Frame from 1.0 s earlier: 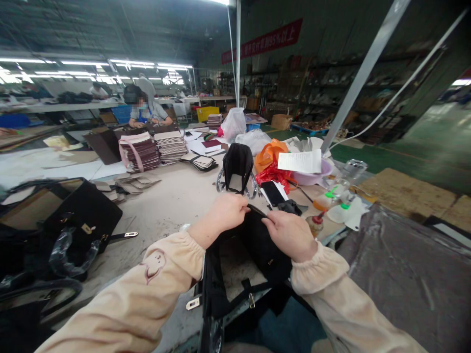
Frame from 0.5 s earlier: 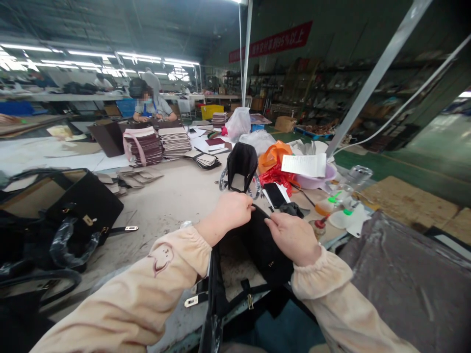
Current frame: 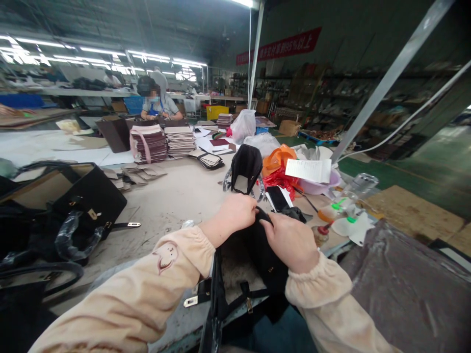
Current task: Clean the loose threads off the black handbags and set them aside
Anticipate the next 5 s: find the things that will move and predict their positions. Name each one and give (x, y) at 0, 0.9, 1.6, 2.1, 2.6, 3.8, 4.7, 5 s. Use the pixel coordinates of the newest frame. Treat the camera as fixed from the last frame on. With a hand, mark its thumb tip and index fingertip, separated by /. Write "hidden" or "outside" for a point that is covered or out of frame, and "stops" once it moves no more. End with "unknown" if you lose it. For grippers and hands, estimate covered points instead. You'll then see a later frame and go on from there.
black handbag with gold clasp: (249, 267) (249, 268) (249, 267) (260, 264) (251, 271) (255, 273) (261, 274) (262, 272)
left hand: (256, 210)/(251, 213) (257, 212)/(250, 214) (254, 214)/(247, 216) (245, 221)/(245, 210) (249, 221)/(251, 220) (251, 214)/(249, 215) (255, 198)/(255, 202) (243, 218)/(240, 207)
right hand: (265, 221)/(269, 223) (278, 234)/(285, 243) (261, 213)/(264, 220) (265, 209)/(266, 217) (266, 218)/(266, 225) (261, 214)/(268, 223) (264, 212)/(269, 219) (264, 212)/(270, 221)

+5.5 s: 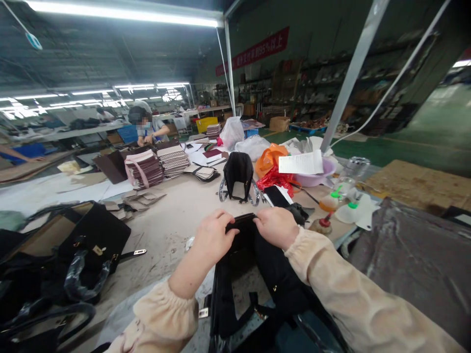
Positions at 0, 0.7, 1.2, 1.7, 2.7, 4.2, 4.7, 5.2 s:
left hand: (236, 230)/(234, 224) (238, 225)/(239, 226) (239, 222)/(235, 227) (241, 223)/(239, 226) (244, 219)/(245, 223) (244, 217)/(242, 221) stops

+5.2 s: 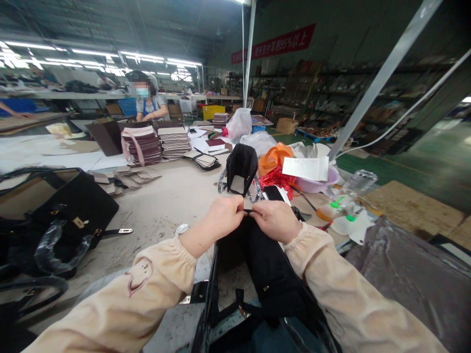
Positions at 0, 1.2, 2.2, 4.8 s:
black handbag with gold clasp: (254, 280) (253, 281) (240, 278) hidden
left hand: (242, 211)/(240, 213) (243, 212)/(240, 212) (234, 218)/(236, 212) unknown
right hand: (253, 213)/(258, 218) (251, 219)/(248, 211) (251, 212)/(253, 215) unknown

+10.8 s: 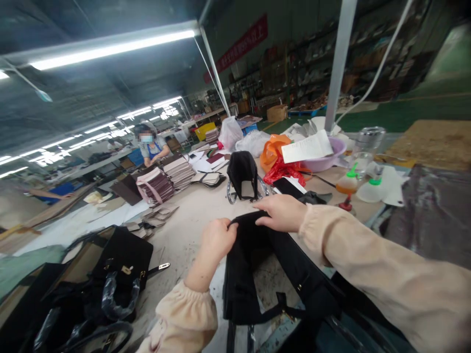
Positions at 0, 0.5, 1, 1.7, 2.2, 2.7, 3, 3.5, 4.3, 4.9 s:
black handbag with gold clasp: (271, 277) (262, 272) (260, 276) (287, 276) (279, 268) (271, 260) (273, 255) (268, 264) (281, 264) (280, 279)
left hand: (237, 224)/(234, 235) (239, 226)/(235, 229) (242, 226)/(235, 230) (244, 232)/(242, 233) (248, 232)/(242, 233) (254, 232)/(245, 233) (254, 232)/(247, 233) (245, 233)/(244, 232) (247, 231)/(244, 235) (251, 232)/(247, 241)
right hand: (260, 222)/(259, 214) (274, 286)/(255, 276) (277, 276)/(259, 263) unknown

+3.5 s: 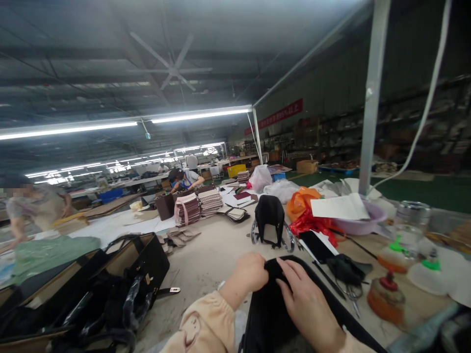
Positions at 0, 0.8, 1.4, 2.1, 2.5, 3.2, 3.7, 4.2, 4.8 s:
black handbag with gold clasp: (287, 316) (302, 321) (301, 339) (307, 339) (308, 340) (304, 338) (302, 337) (305, 338) (307, 338)
left hand: (266, 272)/(264, 272) (268, 272)/(264, 276) (272, 273)/(266, 282) (275, 269)/(266, 280) (271, 267)/(263, 278) (271, 269)/(263, 277) (273, 269)/(265, 279) (282, 278)/(273, 279) (277, 261)/(267, 272)
right hand: (284, 279)/(277, 259) (284, 270)/(276, 261) (282, 266)/(277, 264) (283, 263)/(279, 263) (285, 268)/(281, 257) (281, 273)/(275, 270) (285, 280)/(277, 274) (287, 285)/(277, 267) (284, 289)/(277, 267)

